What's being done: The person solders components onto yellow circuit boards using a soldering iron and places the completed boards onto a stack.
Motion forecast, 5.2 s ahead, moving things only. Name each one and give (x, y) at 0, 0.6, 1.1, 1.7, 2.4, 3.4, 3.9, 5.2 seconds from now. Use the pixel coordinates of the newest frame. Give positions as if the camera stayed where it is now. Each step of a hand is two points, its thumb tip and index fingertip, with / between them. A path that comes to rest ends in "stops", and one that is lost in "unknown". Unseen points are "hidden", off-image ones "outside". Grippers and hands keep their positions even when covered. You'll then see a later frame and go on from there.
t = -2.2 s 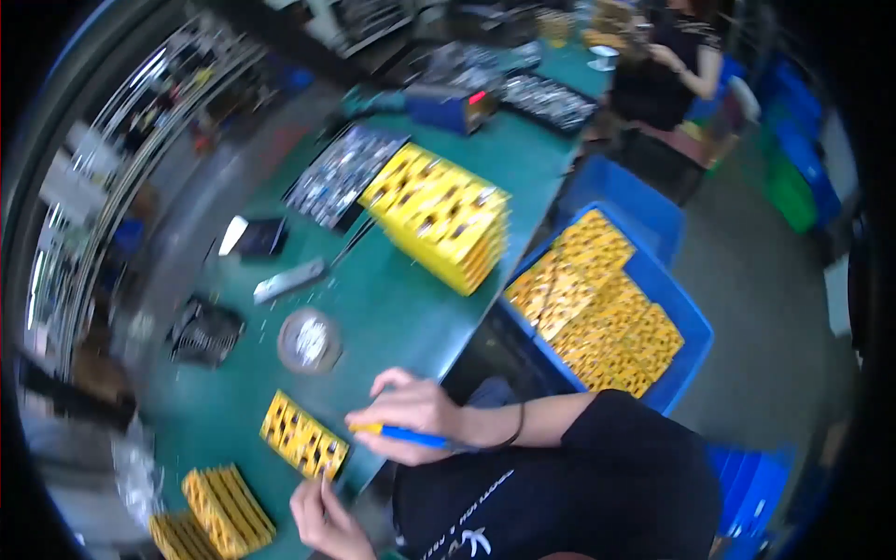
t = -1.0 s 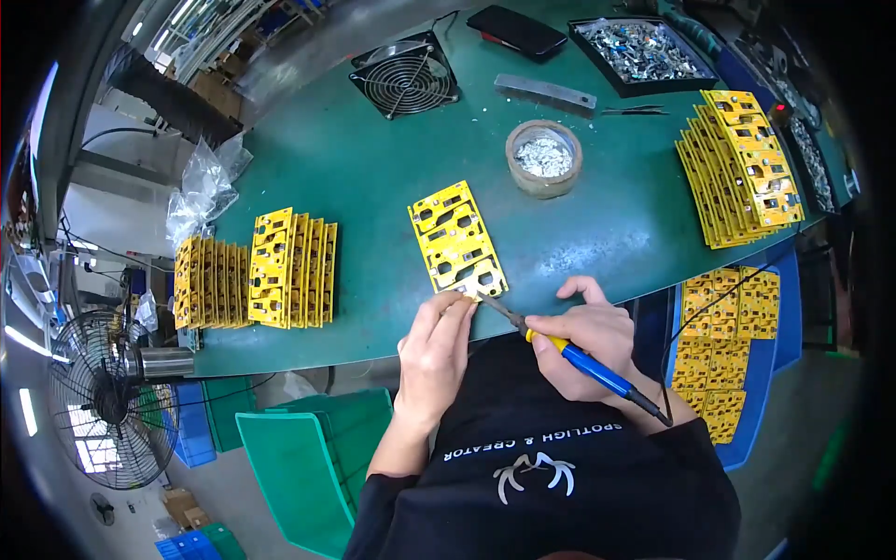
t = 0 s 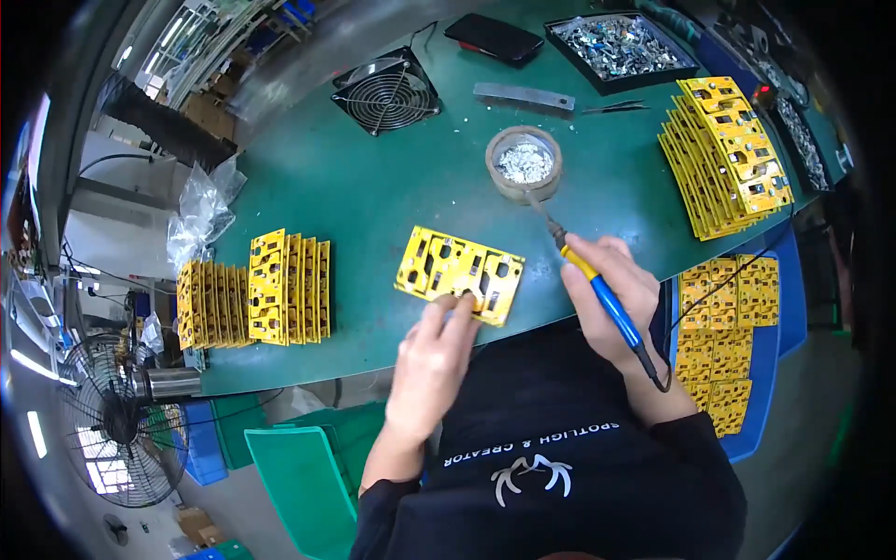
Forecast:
blue and yellow soldering iron: (594, 279) (540, 315) (576, 286) (563, 349) (551, 351) (580, 334) (565, 359) (558, 361)
yellow circuit board: (459, 276) (478, 282) (477, 290) (476, 287) (475, 288) (453, 258) stops
left hand: (474, 326)/(470, 300) (431, 299)/(426, 285) (440, 318)/(435, 311) (476, 301)/(473, 289) (473, 301)/(471, 283) (445, 298)/(439, 289) (475, 326)/(470, 317) (459, 328)/(466, 302)
right hand: (566, 268)/(570, 237) (515, 313)/(512, 282) (547, 275)/(548, 243) (534, 336)/(529, 313) (524, 337)/(521, 316) (549, 322)/(544, 304) (533, 347)/(530, 337) (528, 349)/(524, 338)

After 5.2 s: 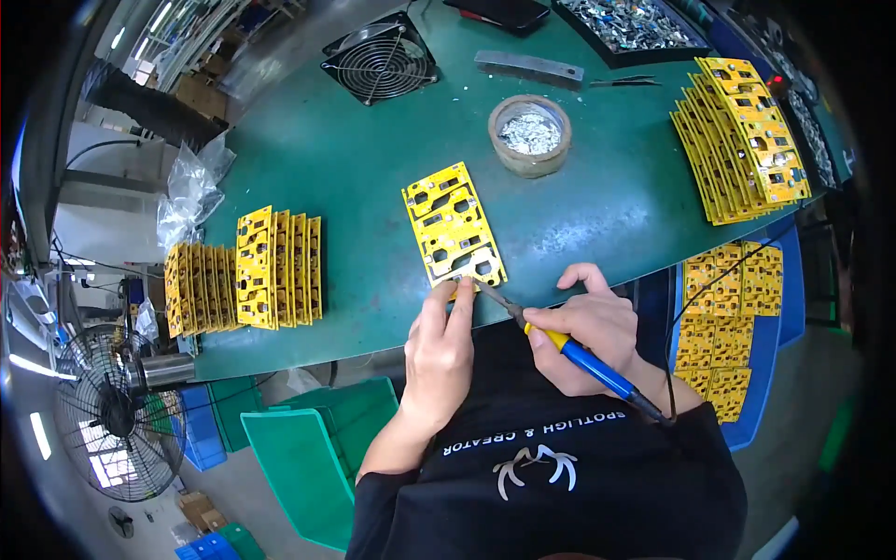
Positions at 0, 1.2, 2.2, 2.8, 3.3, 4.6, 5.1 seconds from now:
blue and yellow soldering iron: (566, 346) (528, 289) (805, 194) (774, 270) (530, 302) (564, 310) (558, 307)
yellow circuit board: (454, 228) (471, 253) (765, 115) stops
yellow circuit board: (255, 267) (255, 267) (251, 263) (281, 254) (458, 255) (471, 256) (471, 256)
left hand: (460, 307)/(467, 280) (309, 303)/(293, 290) (256, 291)/(230, 284) (298, 304)/(255, 294) (472, 331)/(435, 292) (471, 270)/(467, 258) (474, 270)/(469, 258)
right hand: (534, 332)/(531, 321) (488, 331)/(511, 251) (757, 178)/(817, 137) (718, 242)/(781, 193) (506, 318)/(505, 271) (528, 301)/(530, 272) (527, 301)/(524, 274)

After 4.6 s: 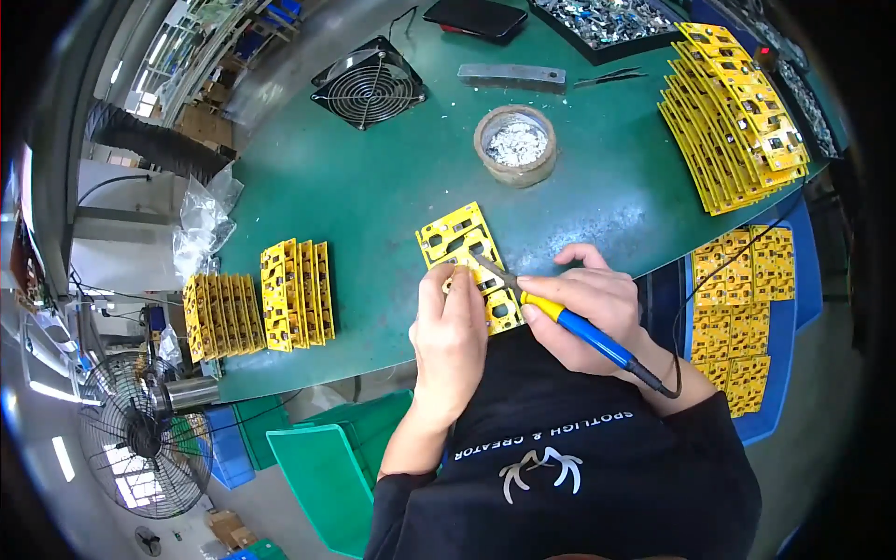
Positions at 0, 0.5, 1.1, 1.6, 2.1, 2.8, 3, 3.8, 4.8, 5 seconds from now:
blue and yellow soldering iron: (561, 316) (556, 314) (549, 314) (594, 242) (572, 348) (555, 349) (552, 352) (586, 313) (533, 310) (551, 295)
yellow circuit board: (469, 270) (469, 270) (466, 270) (461, 257) (444, 243) (444, 244) (444, 244) (446, 243) (471, 276) (476, 275)
left hand: (472, 283)/(466, 272) (474, 283)/(469, 272) (464, 296)/(457, 262) (461, 285)/(452, 251) (451, 309)/(449, 301) (472, 311)/(465, 297) (470, 312)/(464, 296) (443, 336)/(457, 288) (442, 311)/(431, 302) (447, 321)/(436, 317)
right hand: (526, 310)/(524, 282) (526, 310)/(519, 284) (522, 311)/(515, 286) (562, 236)/(566, 200) (541, 334)/(533, 316) (524, 338)/(517, 321) (522, 340)/(514, 321) (551, 298)/(547, 275) (510, 312)/(501, 282) (523, 289)/(517, 258)

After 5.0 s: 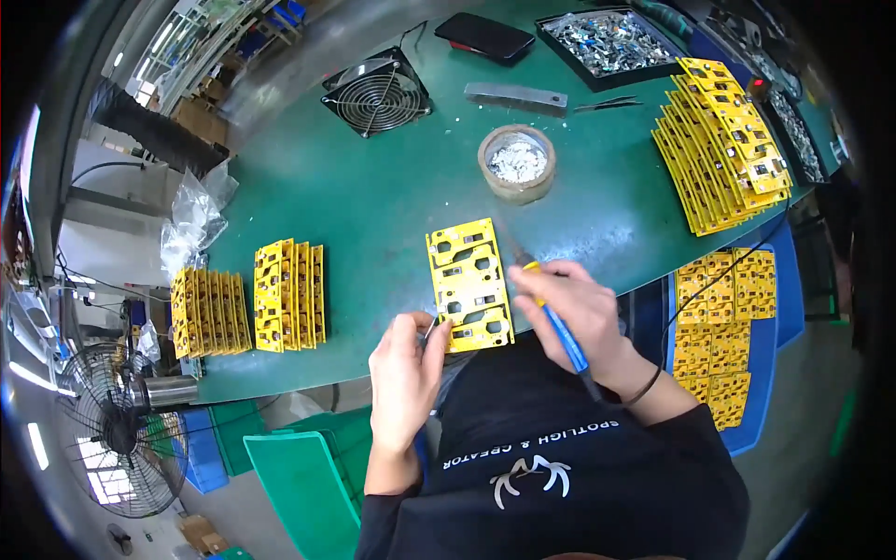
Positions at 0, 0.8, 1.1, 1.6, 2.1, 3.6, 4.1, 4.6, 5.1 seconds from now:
blue and yellow soldering iron: (545, 307) (552, 345) (546, 344) (564, 332) (575, 331) (558, 348) (554, 345) stops
yellow circuit board: (470, 286) (469, 285) (467, 286) (468, 285) (444, 247) stops
left hand: (439, 330)/(429, 326) (471, 296)/(470, 284) (471, 296)/(469, 282) (467, 309)/(467, 277) (441, 268)/(431, 245) (460, 314)/(458, 294) (467, 312)/(460, 300) (463, 316)/(458, 299) (442, 335)/(453, 288)
right hand: (517, 301)/(515, 270) (528, 330)/(519, 312) (523, 330)/(514, 313) (533, 316)/(531, 294) (544, 314)/(539, 298) (528, 336)/(522, 320) (522, 338)/(516, 322) (519, 334)/(511, 321) (521, 330)/(511, 317)

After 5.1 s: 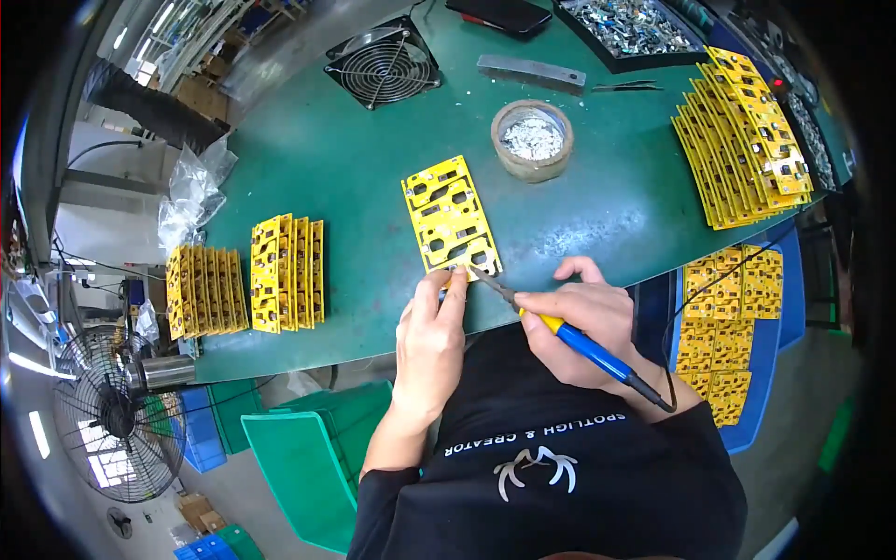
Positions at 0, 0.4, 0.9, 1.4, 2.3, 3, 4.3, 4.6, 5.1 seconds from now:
blue and yellow soldering iron: (559, 329) (616, 266) (542, 279) (622, 268) (817, 244) (582, 298) (583, 260) (583, 307) (570, 325)
yellow circuit board: (451, 223) (454, 228) (476, 259) (543, 210) (771, 118) stops
yellow circuit board: (265, 273) (265, 273) (265, 273) (265, 273) (265, 273) (267, 272) (481, 266) stops
short solder wire: hidden hidden (474, 299) (463, 299) hidden hidden (456, 286) hidden hidden
left hand: (446, 316)/(460, 267) (465, 306)/(474, 275) (471, 309)/(468, 296) (456, 308)/(457, 302) (340, 296)/(340, 294) (282, 296)/(248, 299) (450, 299)/(448, 293) (475, 279)/(472, 268) (482, 279)/(479, 265)
right hand: (531, 315)/(522, 301) (581, 249)/(582, 222) (507, 327)/(512, 240) (566, 301)/(600, 228) (782, 210)/(831, 181) (546, 313)/(550, 268) (555, 261)/(557, 225) (554, 291)/(556, 262) (539, 314)/(537, 289)

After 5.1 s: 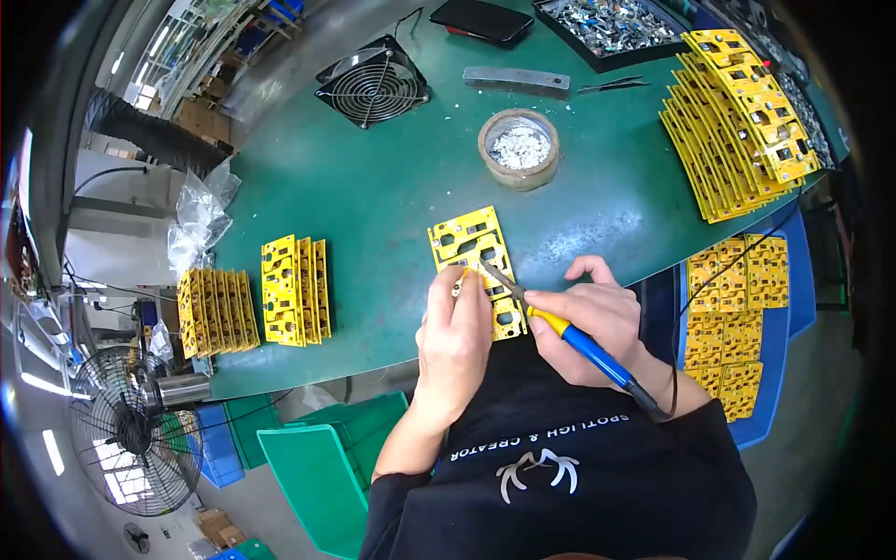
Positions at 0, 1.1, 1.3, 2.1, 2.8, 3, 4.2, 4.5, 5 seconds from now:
blue and yellow soldering iron: (566, 330) (584, 311) (589, 309) (566, 319) (583, 314) (595, 298) (576, 340) (570, 340) (566, 342)
yellow circuit board: (476, 276) (476, 276) (477, 276) (477, 274) (476, 274) (477, 273) (451, 240) stops
left hand: (480, 289)/(475, 276) (470, 314)/(465, 267) (476, 301)/(467, 270) (485, 286)/(477, 286) (479, 297)/(473, 292) (500, 333)/(486, 317) (474, 309)/(469, 297) (478, 308)/(472, 297) (468, 310)/(465, 288)
right hand: (536, 321)/(531, 297) (551, 297)/(549, 274) (555, 294)/(553, 271) (535, 313)/(531, 290) (549, 304)/(544, 283) (563, 286)/(559, 264) (546, 324)/(539, 313) (535, 327)/(533, 317) (533, 331)/(530, 320)

